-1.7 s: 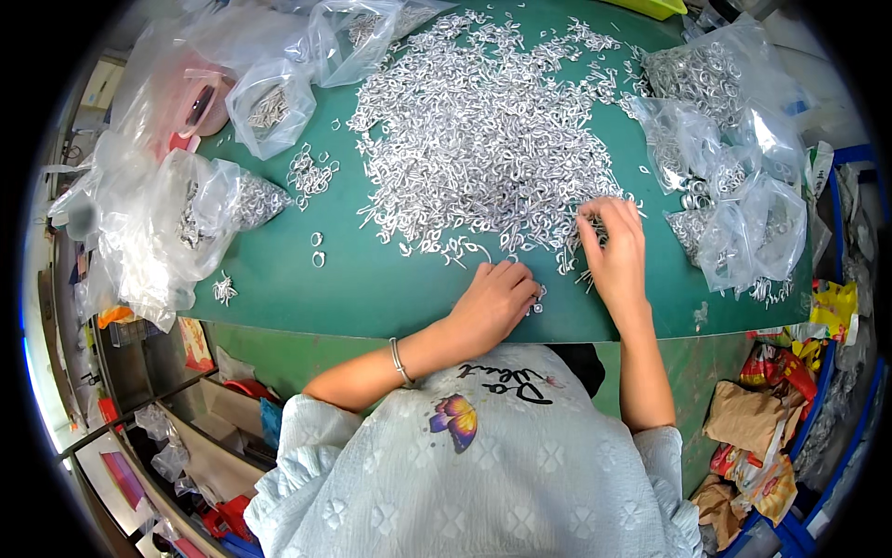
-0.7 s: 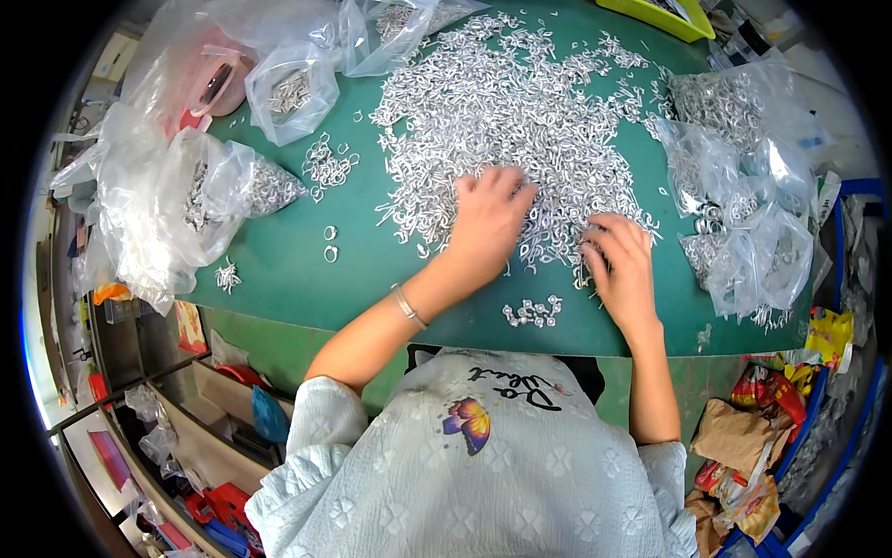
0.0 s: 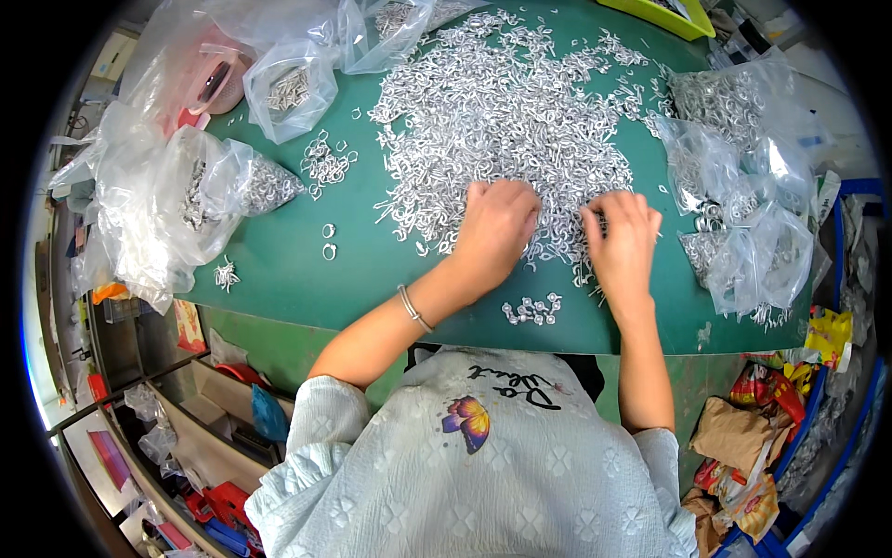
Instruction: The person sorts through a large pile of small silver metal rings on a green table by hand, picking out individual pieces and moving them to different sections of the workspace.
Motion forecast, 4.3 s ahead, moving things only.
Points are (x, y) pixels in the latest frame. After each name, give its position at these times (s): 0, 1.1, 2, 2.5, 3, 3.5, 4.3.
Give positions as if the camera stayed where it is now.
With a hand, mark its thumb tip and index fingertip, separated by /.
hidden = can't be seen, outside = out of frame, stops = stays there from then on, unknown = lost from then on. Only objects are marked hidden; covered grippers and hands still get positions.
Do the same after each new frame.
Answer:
left hand: (530, 220)/(538, 212) (543, 211)/(545, 203) (551, 211)/(550, 203) (540, 212)/(549, 207) (542, 258)/(551, 244) (558, 217)/(571, 202) (549, 200)/(547, 195)
right hand: (585, 214)/(595, 211) (574, 289)/(571, 282) (591, 227)/(593, 218) (587, 199)/(585, 192) (605, 248)/(605, 247) (597, 222)/(600, 202) (614, 214)/(617, 204)

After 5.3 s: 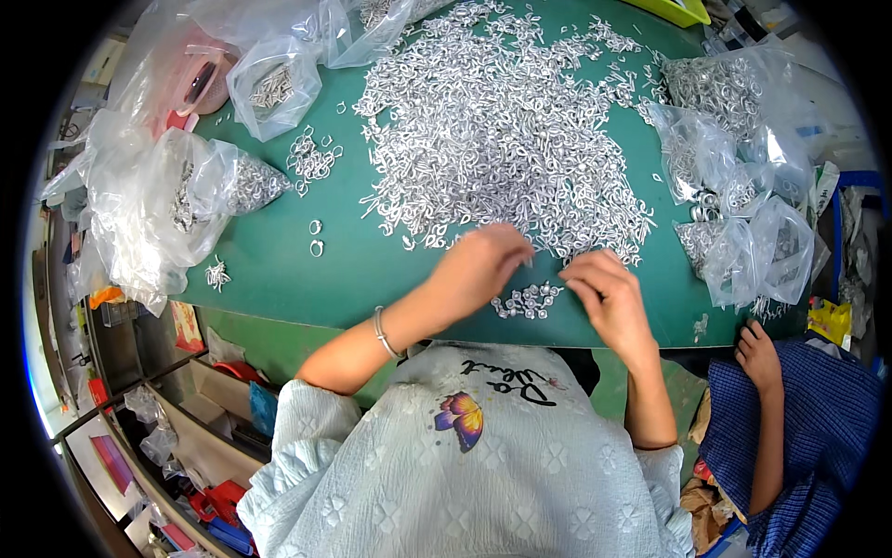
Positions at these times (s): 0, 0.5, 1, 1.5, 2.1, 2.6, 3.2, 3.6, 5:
left hand: (518, 248)/(524, 240) (551, 161)/(563, 145) (528, 154)/(535, 147) (554, 259)/(559, 251) (585, 284)/(589, 276) (575, 261)/(584, 246) (559, 241)/(561, 230) (605, 297)/(605, 291) (603, 296)/(606, 287)
right hand: (570, 280)/(568, 272) (583, 175)/(592, 161) (580, 176)/(590, 169) (579, 251)/(584, 245) (625, 247)/(626, 245) (616, 259)/(619, 239) (589, 233)/(590, 221) (651, 284)/(656, 279) (635, 269)/(647, 266)

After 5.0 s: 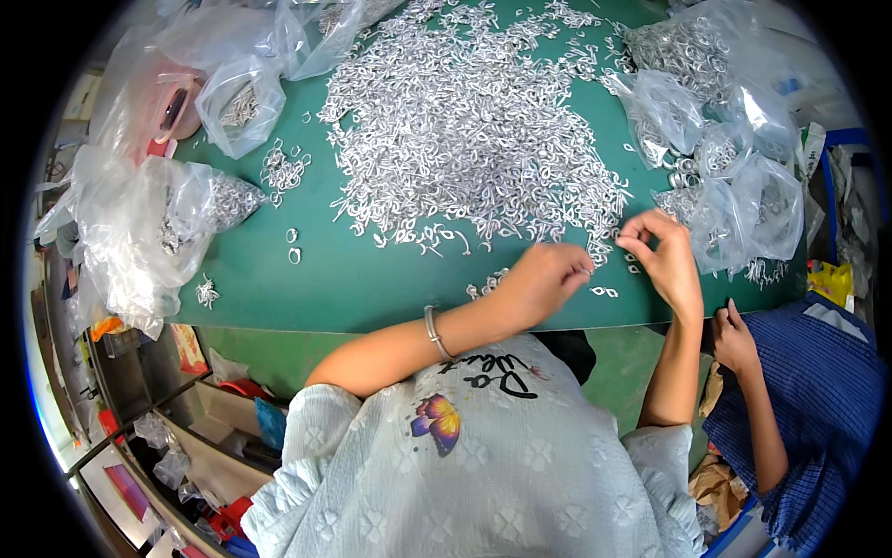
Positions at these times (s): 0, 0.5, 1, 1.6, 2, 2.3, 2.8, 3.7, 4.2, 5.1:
small bunch of oval silver links: (604, 292) (604, 292) (604, 292) (604, 292) (604, 292) (604, 292) (604, 292) (609, 314) (612, 325) hidden
left hand: (585, 276)/(588, 267) (538, 249)/(556, 235) (566, 250)/(564, 243) (583, 300)/(588, 291) (569, 250)/(576, 236) (582, 253)/(580, 242) (584, 270)/(597, 253) (563, 299)/(600, 313) (624, 295)/(620, 314) (626, 266)/(638, 246)
right hand: (617, 246)/(628, 241) (593, 262)/(597, 244) (602, 251)/(605, 240) (609, 250)/(617, 245) (606, 247)/(608, 235) (623, 259)/(624, 247) (632, 269)/(635, 260) (579, 341)/(573, 309) (670, 301)/(669, 290) (631, 251)/(635, 230)

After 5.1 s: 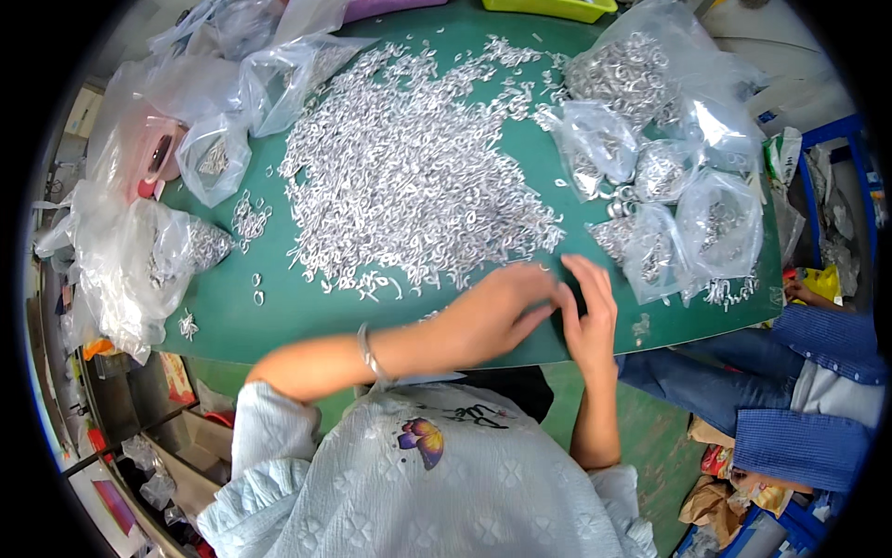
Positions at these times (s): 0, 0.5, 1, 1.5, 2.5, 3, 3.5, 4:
small bunch of thin silver pins: hidden hidden hidden (495, 256) (497, 265) (523, 314) (516, 319) (516, 319)
left hand: (553, 301)/(566, 281) (494, 285)/(497, 268) (490, 254)/(493, 247) (487, 254)/(497, 238) (488, 271)/(493, 254) (505, 319)/(507, 309) (492, 290)/(493, 274) (505, 294)/(504, 289)
right hand: (568, 285)/(570, 264) (529, 272)/(527, 253) (564, 253)/(568, 245) (568, 244)/(570, 237) (520, 274)/(520, 240) (530, 318)/(531, 314) (544, 265)/(546, 257) (543, 233)/(550, 231)

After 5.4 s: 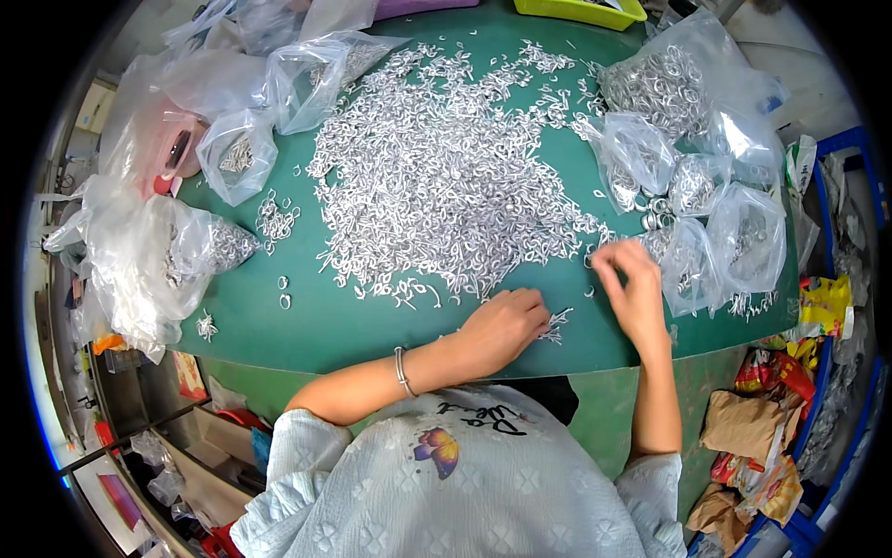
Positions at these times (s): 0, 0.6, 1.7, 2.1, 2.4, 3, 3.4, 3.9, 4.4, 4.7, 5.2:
left hand: (538, 325)/(541, 320) (539, 223)/(546, 218) (562, 257)/(568, 248) (560, 245)/(569, 234) (585, 244)/(588, 237) (282, 210)/(286, 202) (495, 236)/(511, 219) (512, 220)/(512, 204) (487, 230)/(490, 210) (479, 233)/(485, 215) (480, 239)/(482, 225)
right hand: (589, 273)/(592, 269) (601, 253)/(605, 251) (597, 246)/(601, 239) (616, 233)/(625, 223) (623, 235)/(624, 220) (595, 258)/(592, 228) (578, 237)/(583, 208) (571, 233)/(569, 216) (548, 239)/(545, 218) (532, 240)/(530, 222) (540, 220)/(538, 214)

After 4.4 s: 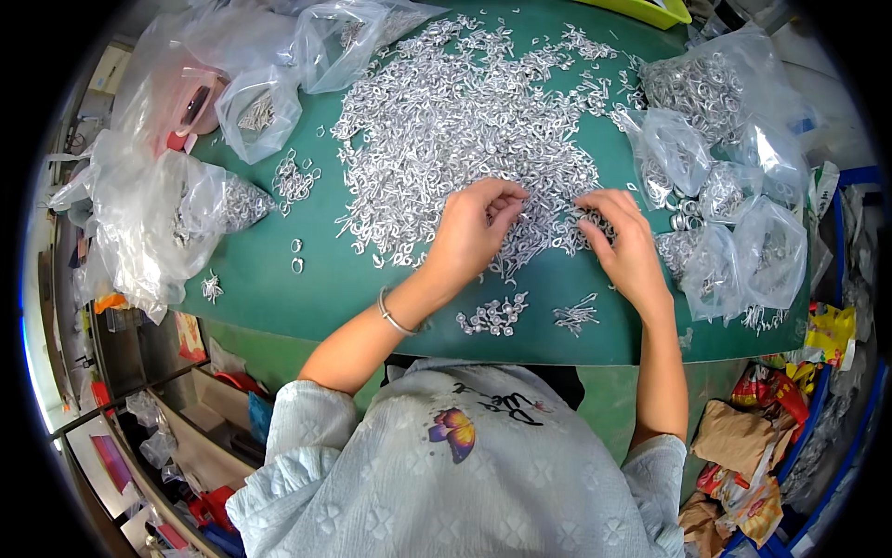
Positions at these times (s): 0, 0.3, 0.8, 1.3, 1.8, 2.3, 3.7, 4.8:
left hand: (516, 210)/(520, 189) (507, 212)/(515, 194) (506, 218)/(510, 204) (505, 234)/(511, 220) (498, 249)/(516, 221) (484, 254)/(496, 229) (508, 284)/(516, 274) (514, 306)/(516, 298)
right hand: (577, 226)/(577, 204) (561, 225)/(560, 207) (570, 206)/(569, 199) (596, 268)/(595, 259) (598, 225)/(600, 218) (562, 238)/(560, 219) (555, 270)/(556, 256) (555, 269)/(560, 262)

